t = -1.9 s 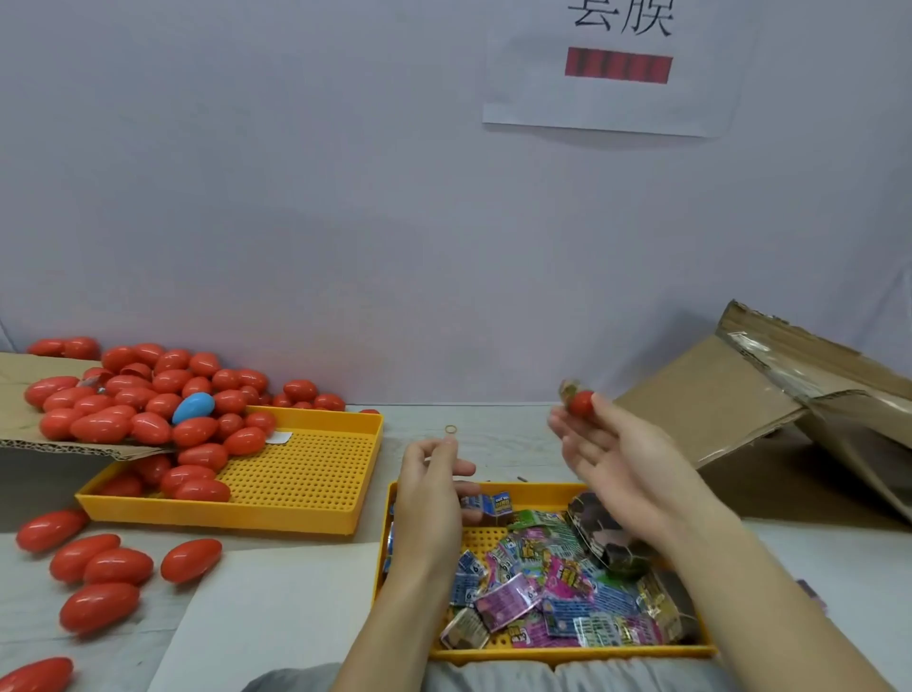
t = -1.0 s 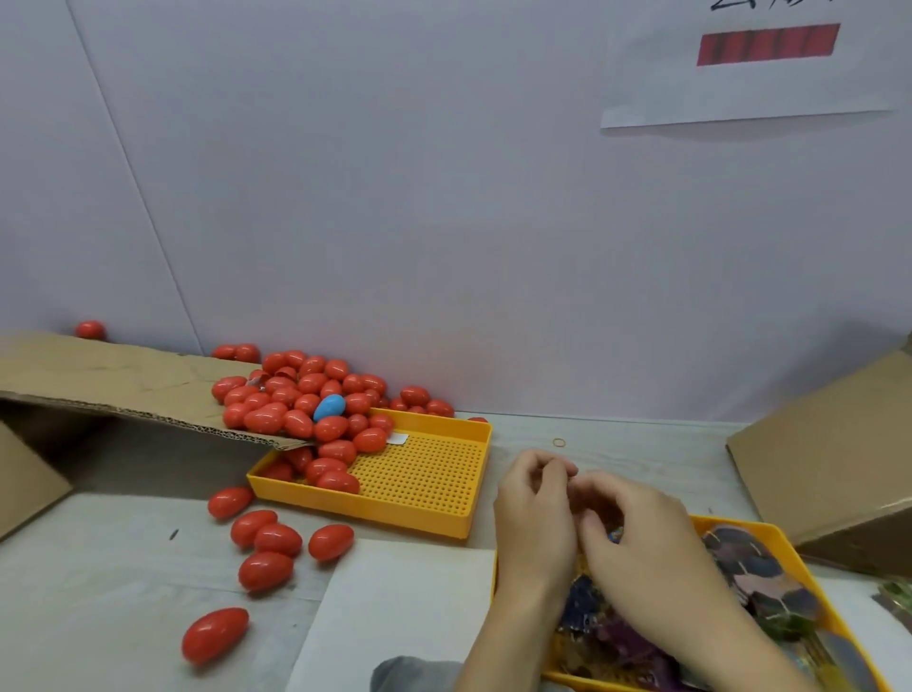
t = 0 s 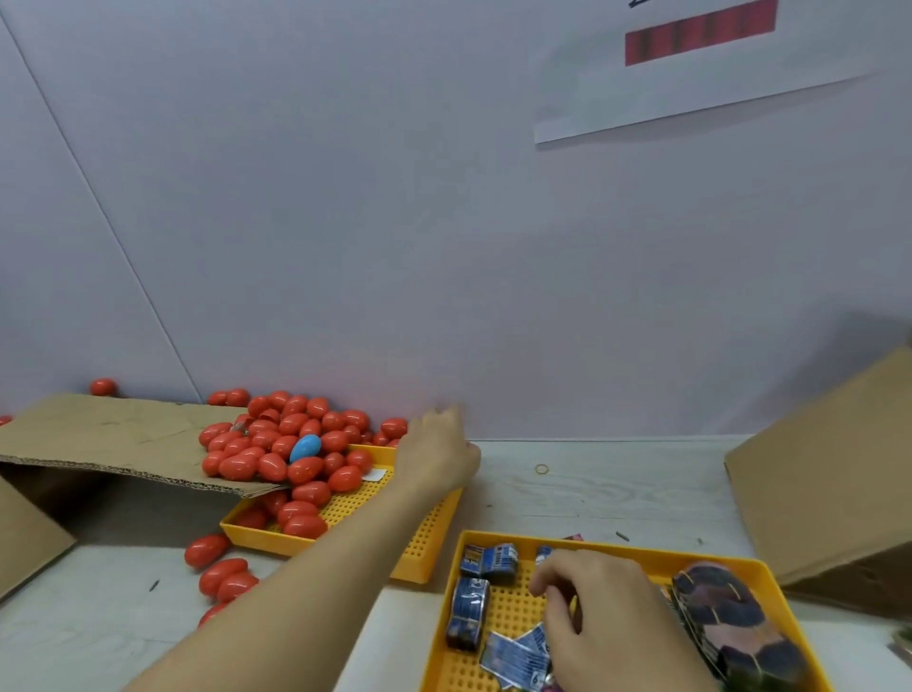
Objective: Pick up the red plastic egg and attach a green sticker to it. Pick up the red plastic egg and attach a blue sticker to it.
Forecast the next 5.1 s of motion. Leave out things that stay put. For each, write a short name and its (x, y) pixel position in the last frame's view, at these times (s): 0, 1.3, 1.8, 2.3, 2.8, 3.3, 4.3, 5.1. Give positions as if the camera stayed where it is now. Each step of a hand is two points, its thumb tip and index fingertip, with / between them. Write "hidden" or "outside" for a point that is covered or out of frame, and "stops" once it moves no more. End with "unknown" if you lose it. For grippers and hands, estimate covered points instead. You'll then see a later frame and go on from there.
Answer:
red plastic egg: hidden (550, 528) (542, 521) (527, 520) (516, 523) (521, 525) (504, 540) (473, 503)
left hand: (470, 441)/(458, 420) (565, 562)/(536, 493) (561, 546)/(554, 503) (531, 507)/(546, 500) (508, 506)/(547, 513) (519, 510)/(550, 511) (521, 518)/(572, 543) (491, 487)/(479, 482)
right hand: (528, 573)/(509, 586) (571, 516)/(549, 503) (566, 532)/(542, 502) (548, 535)/(545, 495) (517, 550)/(517, 505) (512, 563)/(515, 513) (481, 575)/(502, 513) (515, 634)/(527, 618)

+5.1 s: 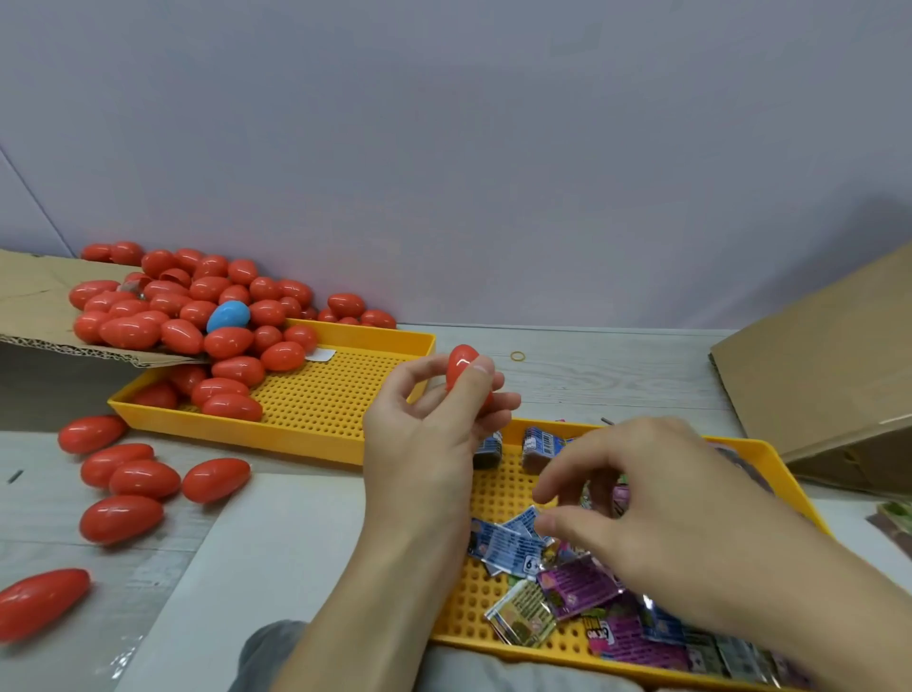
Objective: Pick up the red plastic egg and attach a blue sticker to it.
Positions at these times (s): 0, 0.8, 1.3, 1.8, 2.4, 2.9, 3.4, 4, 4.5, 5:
red plastic egg: (465, 371) (460, 377) (462, 379) (466, 392) (493, 416) (484, 401) (500, 411) (491, 408) (505, 416) (503, 414)
blue printed sticker sleeve: (512, 551) (502, 564) (511, 554) (573, 423) (568, 405) (551, 404) (569, 407) (559, 401) (574, 409) (571, 403)
left hand: (493, 350)/(469, 350) (469, 348)/(463, 349) (474, 349)/(465, 352) (502, 391)/(509, 369) (553, 400)/(552, 416) (537, 400)/(545, 398) (564, 404)/(567, 402) (533, 385)/(533, 438) (563, 388)/(569, 406) (551, 388)/(565, 395)
right hand: (514, 519)/(526, 501) (482, 589)/(468, 517) (494, 586)/(493, 531) (574, 399)/(566, 433) (570, 406)/(579, 408) (576, 434)/(558, 401) (583, 378)/(560, 441) (573, 419)/(551, 444) (593, 385)/(556, 418) (591, 397)/(557, 412)

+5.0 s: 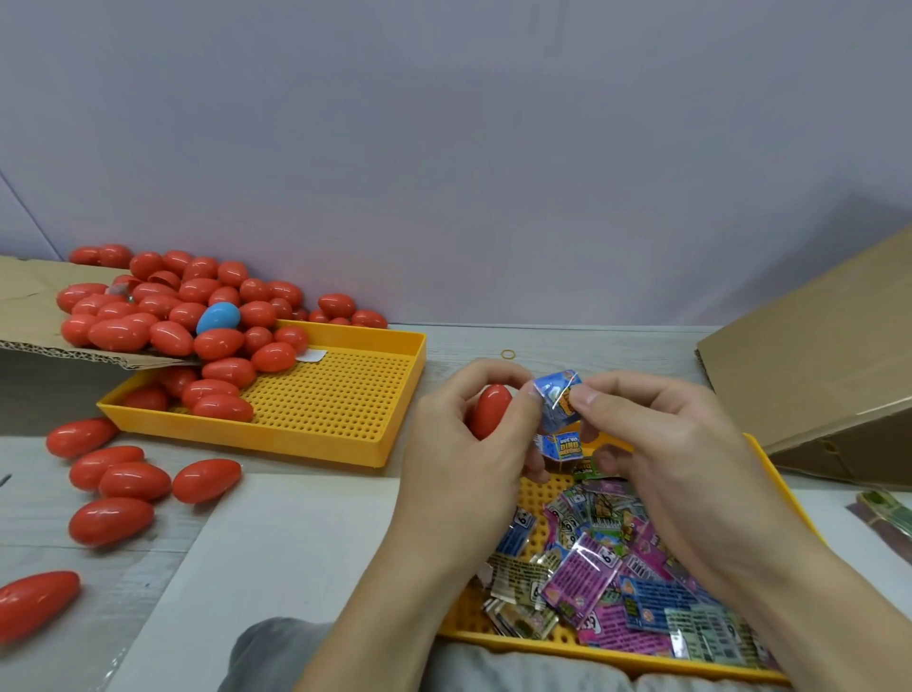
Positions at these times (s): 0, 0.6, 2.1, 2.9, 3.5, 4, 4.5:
red plastic egg: (490, 411) (480, 405) (525, 398) (550, 406) (555, 420) (552, 416) (549, 414)
blue printed sticker sleeve: (557, 398) (550, 405) (552, 391) (577, 400) (580, 413) (578, 407) (574, 407)
left hand: (538, 384)/(551, 390) (537, 387)/(539, 394) (558, 407)/(528, 363) (572, 413)/(556, 369) (590, 432)/(560, 375) (588, 429)/(572, 391) (587, 432)/(561, 377)
right hand: (575, 392)/(544, 407) (572, 401)/(550, 399) (574, 383)/(561, 385) (597, 375)/(569, 372) (584, 374)/(560, 401) (586, 380)/(562, 400) (585, 378)/(552, 393)

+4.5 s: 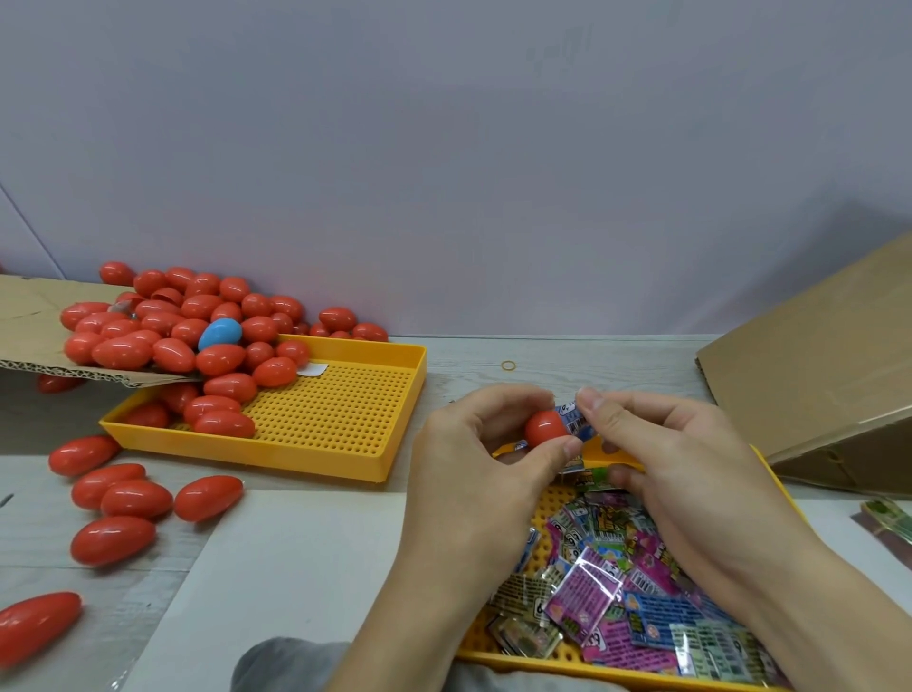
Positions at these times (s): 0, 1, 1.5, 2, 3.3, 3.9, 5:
red plastic egg: (550, 428) (547, 427) (532, 413) (539, 415) (536, 431) (530, 434) (539, 429)
blue printed sticker sleeve: (574, 421) (569, 419) (556, 399) (556, 399) (535, 412) (533, 416) (540, 425)
left hand: (588, 446)/(561, 390) (588, 448)/(552, 379) (566, 415)/(558, 386) (567, 416)/(558, 390) (547, 389)/(582, 449) (504, 372)/(576, 436) (533, 375)/(580, 448)
right hand: (585, 392)/(552, 407) (582, 392)/(552, 408) (567, 422)/(555, 391) (530, 442)/(546, 382) (524, 470)/(511, 375) (515, 474)/(504, 388) (520, 461)/(509, 383)

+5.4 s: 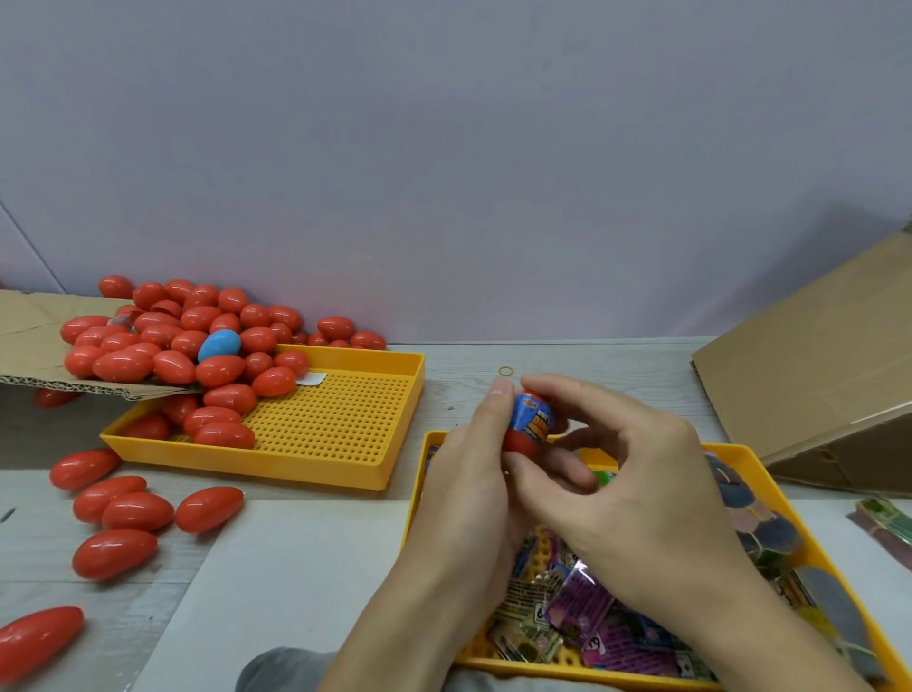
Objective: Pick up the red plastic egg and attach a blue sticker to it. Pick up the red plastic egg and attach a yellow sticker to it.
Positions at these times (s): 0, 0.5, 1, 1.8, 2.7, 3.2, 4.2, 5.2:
red plastic egg: (527, 428) (535, 420) (542, 422) (538, 425) (507, 400) (533, 406) outside hidden
blue printed sticker sleeve: (530, 418) (536, 417) (544, 424) (538, 422) (507, 402) (533, 398) outside hidden
left hand: (518, 379)/(586, 419) (511, 384)/(570, 416) (527, 385)/(579, 416) (543, 403)/(586, 429) (536, 402)/(497, 386) (532, 393)/(559, 403) (491, 384)/(508, 396) (290, 354)/(294, 339)
right hand: (505, 462)/(508, 379) (505, 455)/(517, 366) (522, 457)/(517, 385) (528, 457)/(510, 378) (525, 437)/(529, 376) (520, 435)/(524, 364) outside (531, 426)/(550, 485)

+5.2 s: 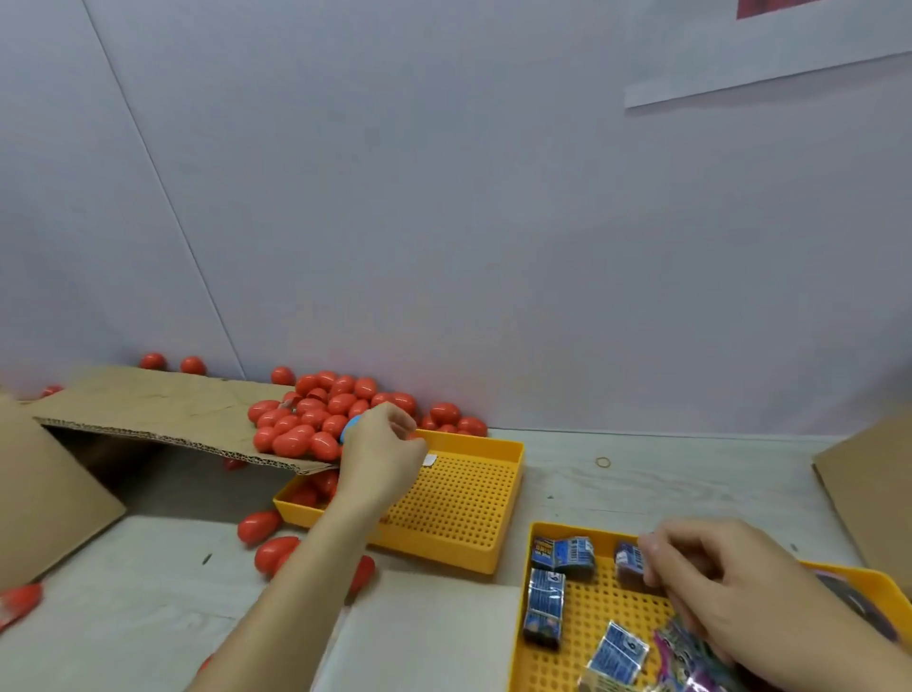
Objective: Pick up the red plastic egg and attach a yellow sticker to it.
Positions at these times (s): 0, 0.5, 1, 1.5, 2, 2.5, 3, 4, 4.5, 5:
red plastic egg: hidden hidden (625, 491) (634, 492) (646, 490) (646, 491) (648, 488) (628, 489) (627, 496) (634, 489)
left hand: (414, 440)/(417, 427) (440, 424)/(445, 412) (640, 513)/(624, 475) (670, 512)/(647, 454) (674, 510)/(657, 455) (672, 515)/(658, 448) (675, 512)/(658, 453) (612, 471)/(657, 474) (624, 476)/(669, 477) (652, 486)/(625, 472)
right hand: (633, 528)/(656, 590) (631, 529)/(643, 582) (652, 492)/(627, 480) (651, 494)/(622, 463) (662, 492)/(622, 481) (665, 492)/(621, 473) (665, 490)/(630, 468) (632, 514)/(630, 462) (613, 525)/(621, 464) (630, 514)/(622, 461)

